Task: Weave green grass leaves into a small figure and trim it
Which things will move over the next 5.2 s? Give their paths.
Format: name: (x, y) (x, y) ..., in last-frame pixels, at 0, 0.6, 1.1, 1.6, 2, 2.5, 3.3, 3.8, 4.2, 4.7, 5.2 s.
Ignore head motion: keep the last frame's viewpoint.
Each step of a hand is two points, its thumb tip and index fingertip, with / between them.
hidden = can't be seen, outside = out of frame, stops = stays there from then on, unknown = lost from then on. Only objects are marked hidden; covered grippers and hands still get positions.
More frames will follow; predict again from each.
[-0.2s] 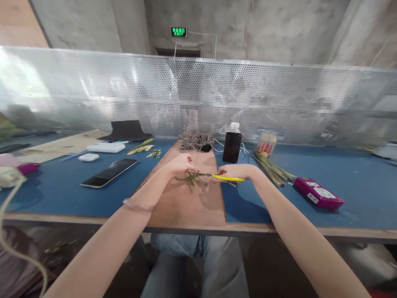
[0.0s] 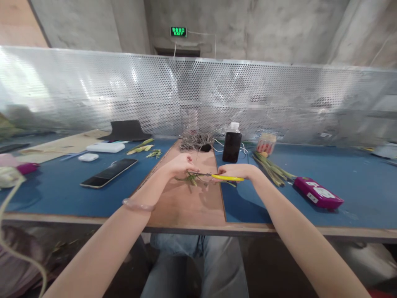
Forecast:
red and yellow handled scissors: (220, 176) (219, 177) (219, 177) (220, 177) (220, 176) (219, 177) (218, 176) (219, 175) (233, 172) (235, 174) (237, 174)
left hand: (200, 171)/(190, 164) (201, 171)/(193, 165) (200, 172)/(193, 165) (199, 173)/(193, 163) (201, 172)/(194, 164) (203, 171)/(195, 163) (203, 169)/(194, 161) (202, 167)/(194, 159) (199, 168)/(194, 158) (200, 168)/(195, 159) (201, 165)/(199, 158)
right hand: (213, 181)/(223, 181) (213, 180)/(223, 180) (213, 180)/(223, 180) (213, 182)/(222, 181) (214, 181)/(223, 182) (213, 181)/(223, 182) (211, 178)/(220, 180) (213, 179)/(218, 180) (230, 177)/(234, 178) (232, 174)/(238, 175) unknown

